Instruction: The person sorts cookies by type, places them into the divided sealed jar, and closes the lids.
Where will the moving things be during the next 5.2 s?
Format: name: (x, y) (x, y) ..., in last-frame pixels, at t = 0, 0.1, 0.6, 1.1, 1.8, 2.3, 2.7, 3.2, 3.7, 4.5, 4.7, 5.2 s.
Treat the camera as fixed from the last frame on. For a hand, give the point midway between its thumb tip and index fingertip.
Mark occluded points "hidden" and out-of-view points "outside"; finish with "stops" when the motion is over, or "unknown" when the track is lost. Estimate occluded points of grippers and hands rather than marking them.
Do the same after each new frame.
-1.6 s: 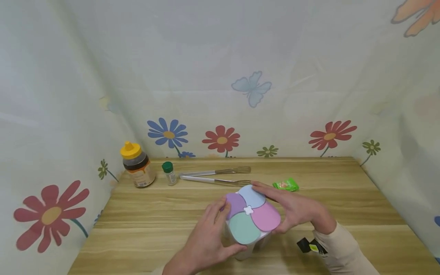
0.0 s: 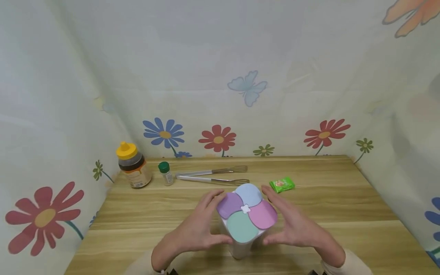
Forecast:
right hand: (256, 212) (257, 213) (254, 217) (251, 220) (252, 218) (252, 219) (252, 219) (251, 218) (250, 217) stops

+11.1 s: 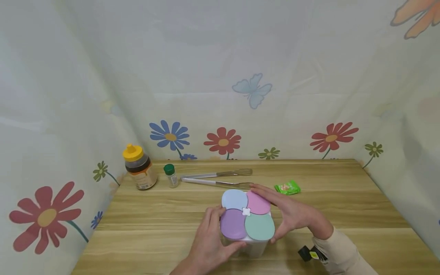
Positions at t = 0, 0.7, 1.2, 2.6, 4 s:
left hand: (232, 223) (232, 222) (233, 221) (255, 228) (257, 230)
right hand: (256, 213) (258, 210) (262, 199) (276, 181) (279, 191)

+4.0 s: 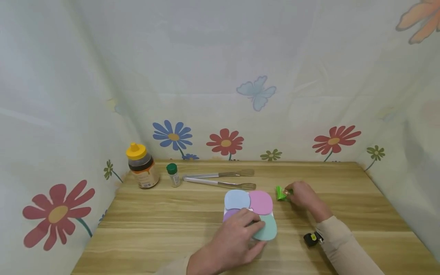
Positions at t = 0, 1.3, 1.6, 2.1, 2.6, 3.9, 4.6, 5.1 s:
green cookie packet: (284, 192) (285, 194) (284, 194) (284, 195) (283, 193) (280, 198) (277, 203) (274, 210)
left hand: (260, 231) (258, 229) (259, 228) (259, 224) (258, 221) (257, 217) (255, 214) (254, 213)
right hand: (281, 192) (281, 194) (281, 194) (282, 196) (282, 195) (280, 197) (278, 201) (272, 206)

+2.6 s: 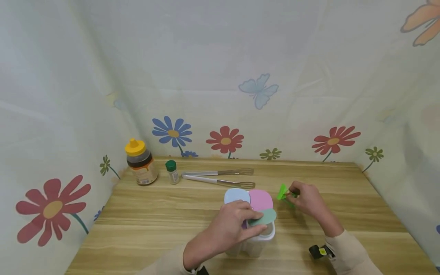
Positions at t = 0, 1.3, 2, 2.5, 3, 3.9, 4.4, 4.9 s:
green cookie packet: (285, 192) (283, 196) (281, 201) (276, 208) (271, 213) (265, 217) (264, 218) (263, 220)
left hand: (259, 220) (258, 216) (256, 213) (255, 212) stops
right hand: (281, 194) (281, 196) (279, 201) (274, 205) (268, 209) (264, 211) (263, 213) (262, 216)

